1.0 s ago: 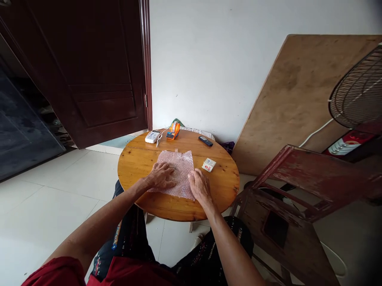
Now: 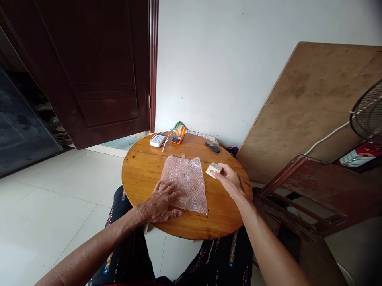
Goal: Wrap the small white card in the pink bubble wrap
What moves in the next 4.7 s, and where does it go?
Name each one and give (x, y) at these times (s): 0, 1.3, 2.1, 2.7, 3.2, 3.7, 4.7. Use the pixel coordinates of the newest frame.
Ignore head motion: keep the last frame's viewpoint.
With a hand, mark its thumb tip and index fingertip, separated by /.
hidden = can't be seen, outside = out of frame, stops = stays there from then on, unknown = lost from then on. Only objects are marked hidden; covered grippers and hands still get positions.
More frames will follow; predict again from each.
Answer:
small white card with red print: (214, 170) (186, 178) (186, 180) (186, 181) (186, 184) (186, 183) hidden
pink bubble wrap sheet: (184, 184) (184, 184) (184, 172) (188, 174) (190, 179) (190, 179) (181, 173)
left hand: (182, 214)/(184, 195) (171, 202)/(171, 206) (180, 184)/(177, 178) (183, 178)/(180, 179) (181, 180)/(180, 180) (185, 179)/(180, 179) (167, 177)/(163, 172)
right hand: (212, 171)/(214, 165) (186, 184)/(185, 170) (192, 177)/(192, 181) (189, 175)/(191, 179) (193, 184)/(197, 187) (196, 179)/(196, 179) (184, 187)/(181, 184)

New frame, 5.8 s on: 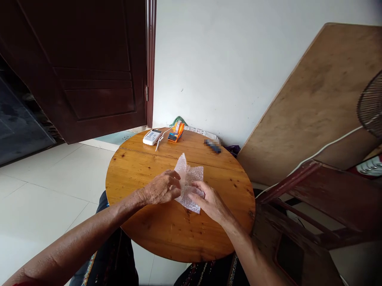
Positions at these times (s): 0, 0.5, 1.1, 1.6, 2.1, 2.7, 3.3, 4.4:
pink bubble wrap sheet: (189, 184) (188, 186) (186, 183) (181, 180) stops
left hand: (179, 190)/(180, 193) (179, 190)/(180, 191) (180, 193)/(180, 195) (182, 193)/(182, 193) (177, 194)/(182, 178) (183, 192)/(177, 191) (178, 195)/(178, 192) (178, 194)/(181, 188)
right hand: (190, 193)/(190, 186) (197, 192)/(200, 197) (193, 186)/(196, 181) (185, 182)/(187, 176) (183, 192)/(181, 176) (186, 193)/(181, 174) (192, 180)/(189, 170) (181, 168)/(183, 169)

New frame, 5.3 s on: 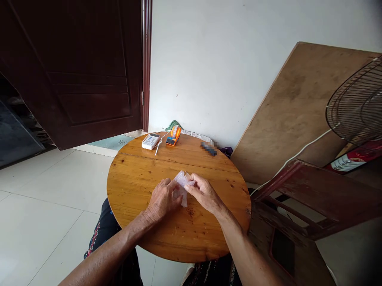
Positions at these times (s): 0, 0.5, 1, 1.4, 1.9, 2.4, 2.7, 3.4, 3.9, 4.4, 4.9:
small white card with red print: hidden hidden hidden (181, 196) (182, 195) (181, 192) (181, 190) (180, 187) hidden hidden hidden
pink bubble wrap sheet: (182, 187) (179, 201) (179, 196) (180, 191) (181, 191) (180, 189) (180, 188) (180, 187) (180, 188) (179, 185) (181, 185)
left hand: (176, 196)/(178, 191) (176, 202)/(182, 191) (177, 196)/(180, 187) (177, 183)/(174, 188) (185, 194)/(181, 174) (182, 187)/(178, 169) (179, 182)/(177, 170) (174, 190)/(177, 181) (175, 190)/(178, 183) (179, 188)/(177, 182) (178, 190)/(181, 182)
right hand: (186, 185)/(191, 187) (185, 204)/(181, 206) (187, 196)/(182, 197) (183, 182)/(182, 181) (182, 178)/(181, 183) (181, 176)/(181, 180) (180, 173)/(179, 178) (182, 174)/(181, 178) (182, 181)/(179, 183) (184, 187)/(177, 181) (188, 192)/(180, 183)

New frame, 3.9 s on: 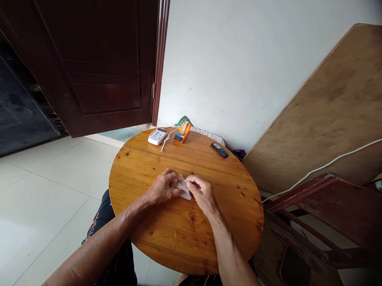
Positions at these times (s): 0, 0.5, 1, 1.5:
right hand: (187, 182)/(184, 184) (188, 189)/(182, 182) (193, 195)/(184, 184) (192, 199)/(186, 188)

